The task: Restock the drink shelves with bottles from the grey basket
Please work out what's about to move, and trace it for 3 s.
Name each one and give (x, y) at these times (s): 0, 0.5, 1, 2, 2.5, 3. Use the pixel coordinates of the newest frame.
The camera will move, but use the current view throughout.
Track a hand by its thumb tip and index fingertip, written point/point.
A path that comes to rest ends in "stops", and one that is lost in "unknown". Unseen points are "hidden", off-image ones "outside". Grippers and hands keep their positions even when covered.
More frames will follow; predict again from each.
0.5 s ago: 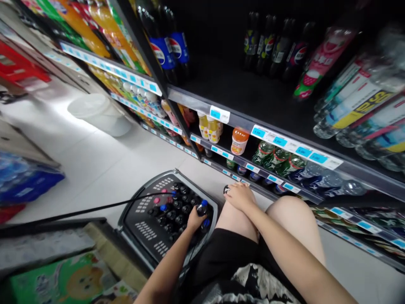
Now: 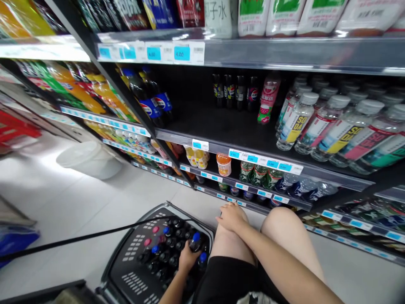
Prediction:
blue-capped Pepsi bottle: (194, 245) (192, 258) (191, 261) stops
grey shopping basket: (157, 258) (157, 258) (165, 279) (152, 271) (146, 267) (125, 263)
left hand: (198, 250)/(193, 242) (197, 257)/(192, 245) outside unknown
right hand: (217, 218)/(221, 214) (223, 218)/(225, 217) (226, 219)/(227, 216) (228, 217)/(228, 215) (227, 216)/(227, 216) (224, 216)/(224, 216)

